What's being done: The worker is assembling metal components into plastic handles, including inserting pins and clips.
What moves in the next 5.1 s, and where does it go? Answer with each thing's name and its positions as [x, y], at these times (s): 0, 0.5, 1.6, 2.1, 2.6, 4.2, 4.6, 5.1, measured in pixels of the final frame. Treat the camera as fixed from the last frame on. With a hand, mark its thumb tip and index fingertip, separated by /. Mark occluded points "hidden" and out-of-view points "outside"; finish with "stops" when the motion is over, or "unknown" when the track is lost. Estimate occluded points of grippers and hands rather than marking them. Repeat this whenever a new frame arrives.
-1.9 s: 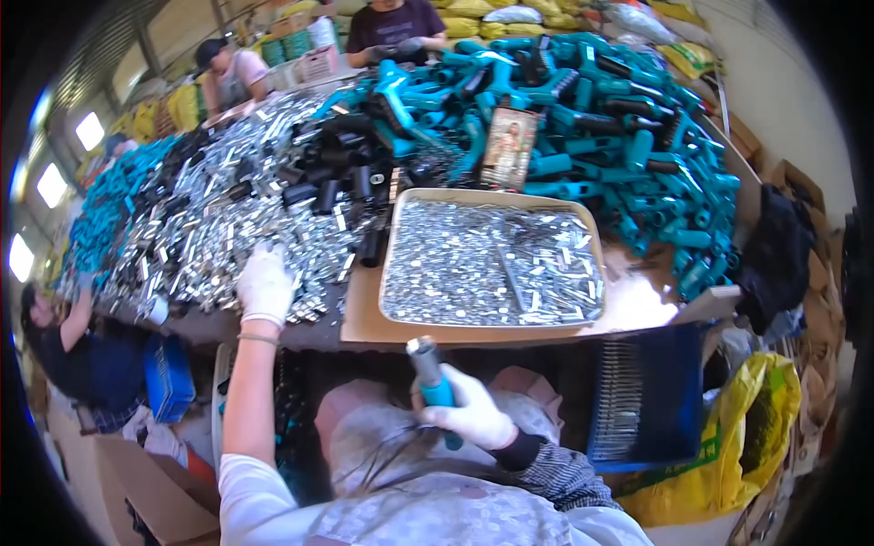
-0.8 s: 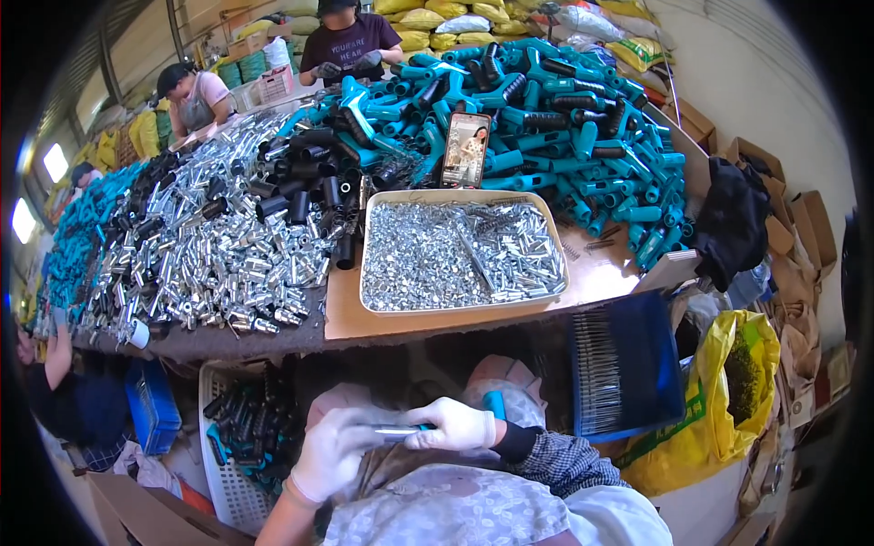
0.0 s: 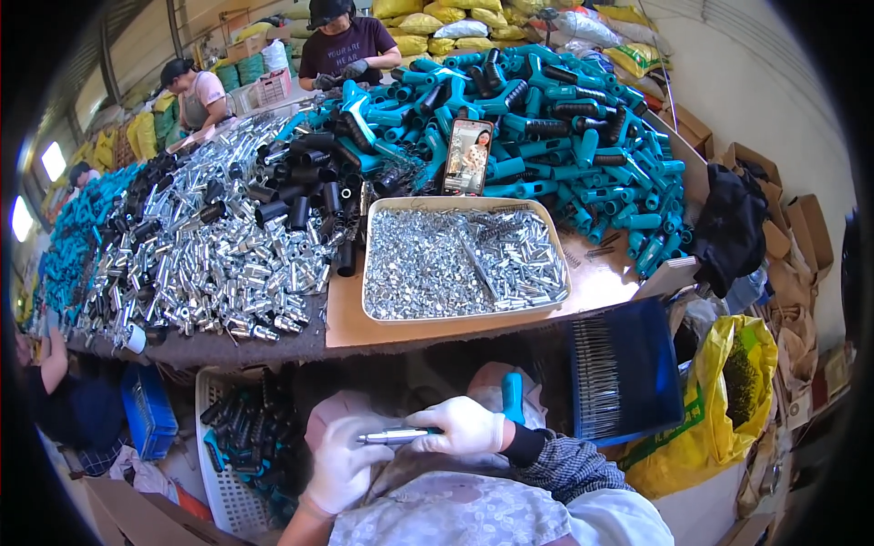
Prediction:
teal spray gun handle with black grip: [467, 431] [472, 422] [465, 419] [447, 430] [413, 426] hidden hidden [198, 404]
silver metal nozzle tip: [374, 438] [367, 429] [376, 420] [399, 421] hidden hidden hidden hidden
left hand: [381, 452]/[390, 439] [376, 441]/[381, 427] [385, 437]/[390, 427] [411, 449]/[401, 398] [420, 432]/[415, 412] [430, 410]/[423, 407] [417, 410]/[412, 402] [210, 428]/[190, 408]
right hand: [417, 446]/[407, 424] [416, 442]/[407, 416] [418, 435]/[408, 414] [432, 428]/[420, 434] [438, 353]/[436, 357] [402, 382]/[404, 377] [422, 370]/[419, 367] [448, 379]/[441, 383]

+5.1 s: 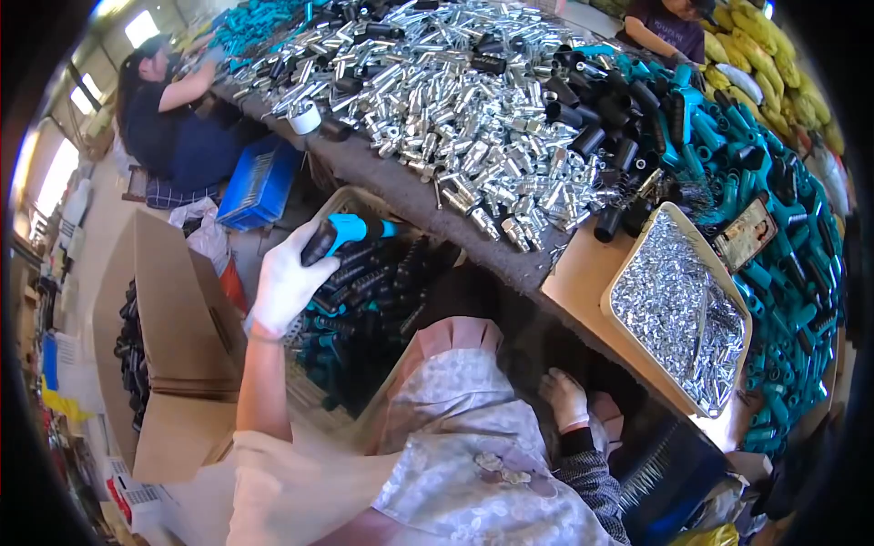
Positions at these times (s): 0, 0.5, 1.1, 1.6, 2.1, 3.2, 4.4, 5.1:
silver metal valve tube: hidden hidden hidden hidden hidden hidden [649, 399] [559, 368]
silver metal nozzle tip: hidden hidden hidden hidden hidden hidden [589, 76] [569, 269]
left hand: [339, 263]/[331, 227] [350, 249]/[352, 228] [379, 295]/[375, 276] [452, 334]/[448, 304] [501, 322]/[507, 284] [632, 259]/[637, 253] [581, 78]/[574, 73] [559, 277]/[562, 258]
right hand: [563, 375]/[552, 371] [552, 376]/[542, 373] [605, 404]/[598, 392] [700, 345]/[723, 331] [695, 326]/[713, 318] [649, 341]/[611, 314] [620, 405]/[640, 376] [549, 385]/[546, 367]

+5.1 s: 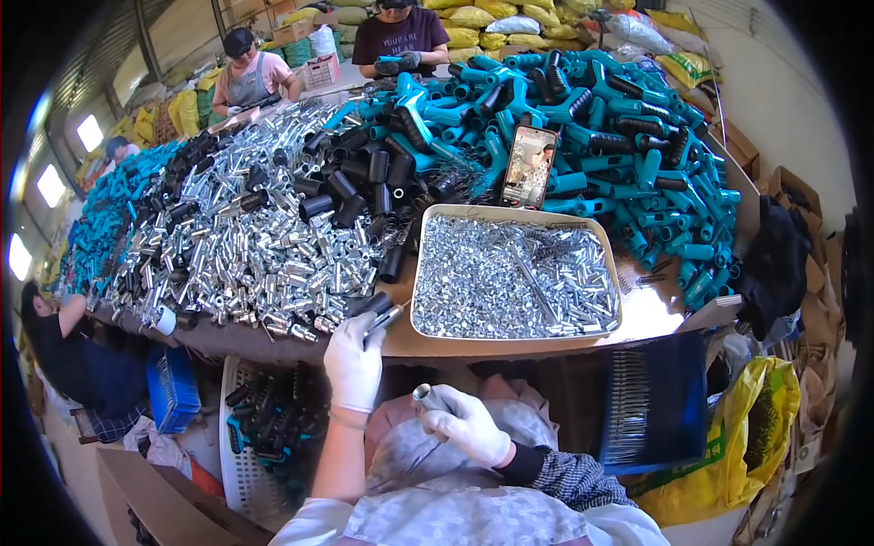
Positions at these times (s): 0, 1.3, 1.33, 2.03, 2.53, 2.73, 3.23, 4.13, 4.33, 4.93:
silver metal valve tube: [427, 397] [437, 413] [437, 414] [430, 424] [414, 404] [433, 410] [450, 427] [463, 439] [462, 440] [448, 429]
silver metal nozzle tip: [386, 318] [391, 403] [396, 406] [390, 423] [368, 402] [383, 399] [420, 435] [431, 445] [429, 447] [415, 441]
black plastic sleeve: [370, 306] [390, 287] stops
metal coil spring: hidden hidden hidden hidden [472, 389] [469, 413] hidden hidden hidden hidden
left hand: [383, 330]/[375, 315] [422, 419]/[416, 391] [428, 422]/[422, 395] [405, 439]/[398, 409] [335, 394]/[333, 366] [358, 392]/[358, 366] [433, 442]/[434, 417] [443, 452]/[447, 434] [442, 455]/[446, 436] [433, 449]/[433, 431]
right hand: [427, 415]/[418, 402] [430, 424]/[428, 401] [431, 425]/[428, 402] [464, 279]/[484, 266] [484, 407]/[482, 384] [475, 420]/[467, 398] [473, 420]/[460, 402] [618, 442]/[618, 441] [620, 446]/[618, 446] [618, 407]/[621, 404]

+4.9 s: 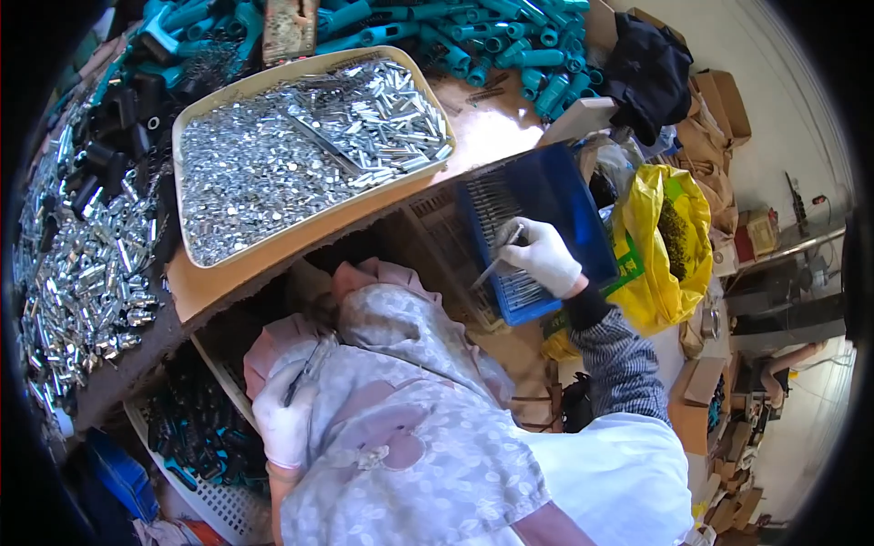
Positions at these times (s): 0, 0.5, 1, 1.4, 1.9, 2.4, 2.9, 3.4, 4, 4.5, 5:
silver metal valve tube: [318, 358] [237, 338] [266, 335] [289, 360] [292, 369] [315, 364] [317, 367] [313, 357] [328, 343] [321, 341] [349, 342]
silver metal nozzle tip: [294, 389] [243, 391] [260, 387] [268, 396] [268, 405] [290, 401] [291, 403] [290, 400] [305, 379] [297, 377] [324, 368]
metal coil spring: hidden [233, 303] [276, 299] [303, 332] [305, 340] [331, 344] [334, 344] [328, 336] hidden hidden hidden
thin metal needle rod: [494, 261] [292, 358] [312, 348] [357, 283] [358, 277] [337, 330] [336, 332] [330, 333] hidden hidden hidden
left hand: [315, 389]/[305, 367] [258, 382]/[233, 353] [282, 381]/[254, 348] [289, 392]/[269, 375] [290, 400]/[265, 386] [308, 397]/[291, 375] [311, 400]/[296, 380] [310, 393]/[290, 375] [319, 378]/[304, 363] [313, 371]/[304, 359] [346, 360]/[336, 350]
right hand: [501, 253]/[503, 248] [307, 367]/[286, 350] [316, 351]/[315, 349] [379, 274]/[374, 266] [384, 270]/[378, 260] [339, 343]/[331, 327] [345, 332]/[327, 310] [353, 358]/[335, 334] [363, 344]/[344, 329] [359, 331]/[337, 323] [348, 233]/[333, 204]

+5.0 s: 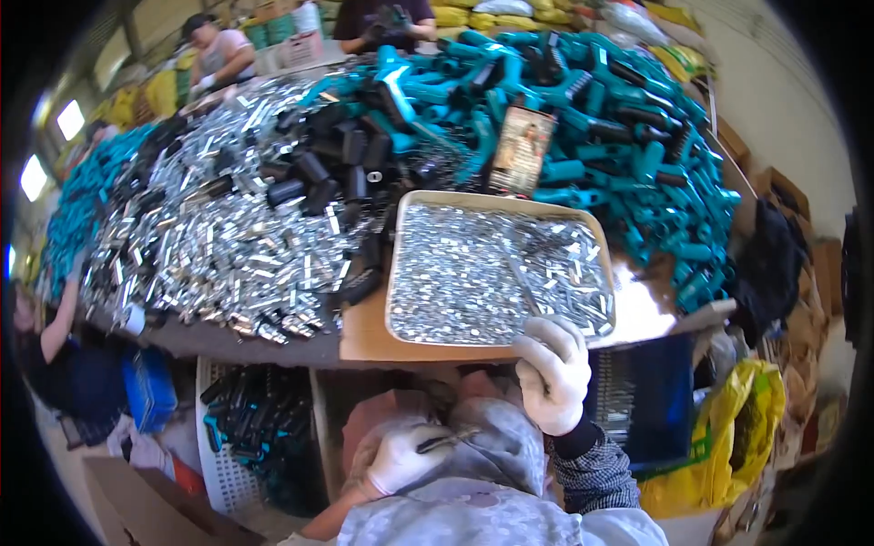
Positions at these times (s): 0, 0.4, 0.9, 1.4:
silver metal valve tube: [462, 435] [482, 434] [480, 426] [481, 423]
silver metal nozzle tip: [430, 445] [449, 444] [448, 436] [448, 432]
left hand: [452, 448]/[449, 436] [467, 448]/[465, 434] stops
right hand: [518, 364]/[521, 342] [493, 354]/[491, 338] stops

